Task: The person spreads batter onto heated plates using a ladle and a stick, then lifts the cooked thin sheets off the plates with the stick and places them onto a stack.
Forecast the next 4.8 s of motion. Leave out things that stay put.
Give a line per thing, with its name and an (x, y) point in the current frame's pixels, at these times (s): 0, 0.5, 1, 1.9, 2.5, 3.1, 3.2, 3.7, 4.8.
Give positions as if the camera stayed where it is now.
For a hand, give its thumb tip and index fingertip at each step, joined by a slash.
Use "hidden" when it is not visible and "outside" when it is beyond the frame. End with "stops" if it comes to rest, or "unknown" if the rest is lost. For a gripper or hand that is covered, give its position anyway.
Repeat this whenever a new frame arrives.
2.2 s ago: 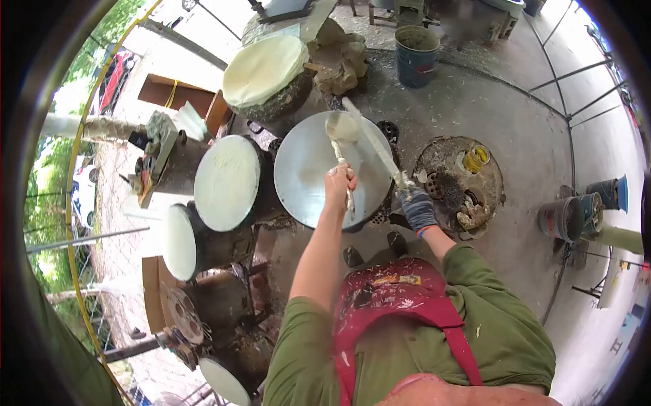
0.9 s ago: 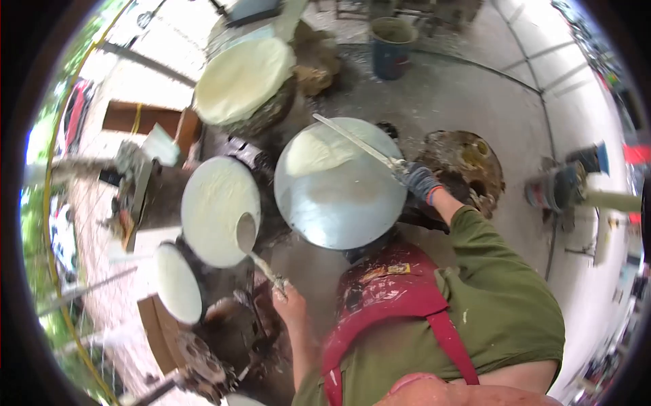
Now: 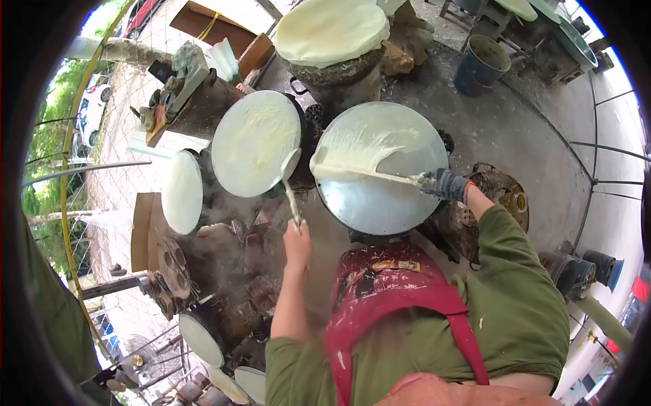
metal ladle: (288, 189) (324, 219) (263, 231) (301, 282) (324, 279) (360, 247) (372, 217) (384, 204) outside
long flat spreading stick: (371, 175) (380, 194) (318, 186) (376, 226) (418, 155) (437, 190) (442, 177) (412, 208) (325, 314)
left hand: (304, 222)/(301, 226) (318, 258)/(314, 256) (279, 277)/(282, 273) (320, 309)/(324, 306) (344, 305)/(347, 302) (373, 273)/(375, 274) (381, 242)/(382, 245) (393, 219)/(394, 220) outside
right hand: (423, 184)/(423, 180) (430, 207)/(426, 204) (329, 230)/(330, 232) (420, 251)/(417, 242) (449, 188)/(453, 183) (455, 230)/(451, 227) (452, 216)/(450, 215) (427, 250)/(423, 248) (372, 317)/(368, 304)

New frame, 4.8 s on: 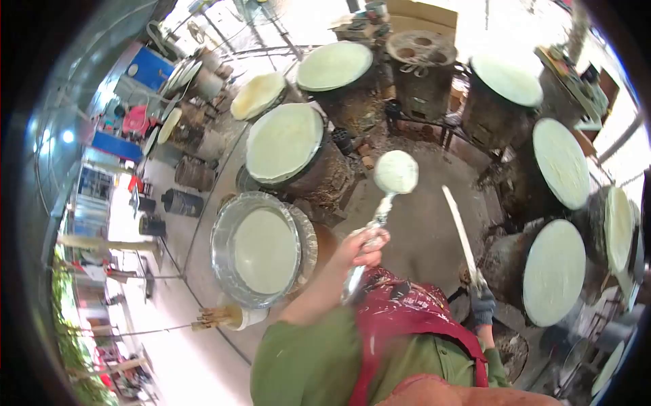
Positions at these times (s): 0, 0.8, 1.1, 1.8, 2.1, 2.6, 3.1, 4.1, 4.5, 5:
metal ladle: (384, 208) (206, 244) (207, 220) (219, 143) (241, 128) (268, 127) (222, 175) (244, 194) (256, 204) (247, 185)
long flat spreading stick: (461, 233) (237, 190) (203, 134) (266, 62) (266, 66) (281, 95) (282, 116) (268, 121) (271, 125) (271, 140)
thin round cooked sheet: (284, 141) (265, 140) (245, 116) (250, 94) (257, 96) stops
left hand: (372, 230)/(385, 239) (205, 258)/(215, 254) (208, 233)/(216, 227) (219, 148)/(227, 145) (250, 126)/(253, 132) (279, 134)/(272, 137) (237, 182)/(237, 181) (260, 194)/(263, 197) (271, 204)/(273, 209) (258, 187)/(260, 193)
right hand: (471, 286)/(477, 279) (261, 162)/(261, 160) (225, 103)/(221, 103) (263, 71)/(266, 69) (269, 75)/(278, 72) (305, 99)/(305, 98) (298, 127)/(302, 129) (292, 112)/(293, 115) (284, 114)/(284, 117) (289, 114)/(288, 118)

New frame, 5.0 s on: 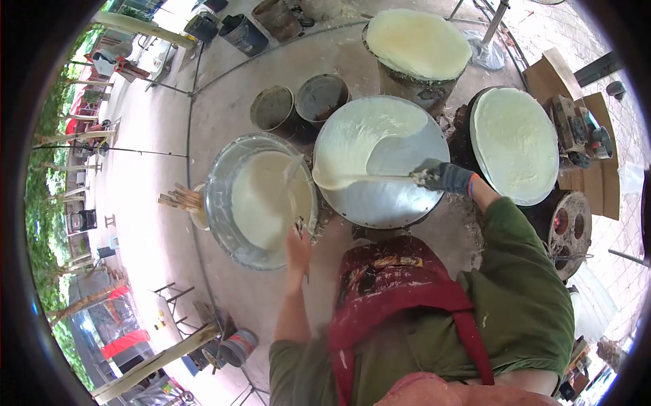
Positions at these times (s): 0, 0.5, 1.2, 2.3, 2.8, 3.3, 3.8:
metal ladle: (294, 203) (325, 224) (242, 258) (304, 269) (297, 274) (324, 265) (347, 180)
long flat spreading stick: (371, 179) (377, 197) (370, 190) (408, 209) (372, 116) (450, 170) (402, 185)
left hand: (304, 227)/(301, 230) (320, 264)/(314, 259) (255, 283)/(257, 278) (320, 289)/(323, 291) (319, 296)/(318, 297) (340, 288)/(345, 292) (355, 197)/(356, 202)
right hand: (422, 178)/(417, 175) (426, 211)/(422, 205) (369, 229)/(373, 228) (437, 236)/(438, 230) (411, 151)/(412, 141) (456, 219)/(454, 221) (436, 227)/(441, 218)

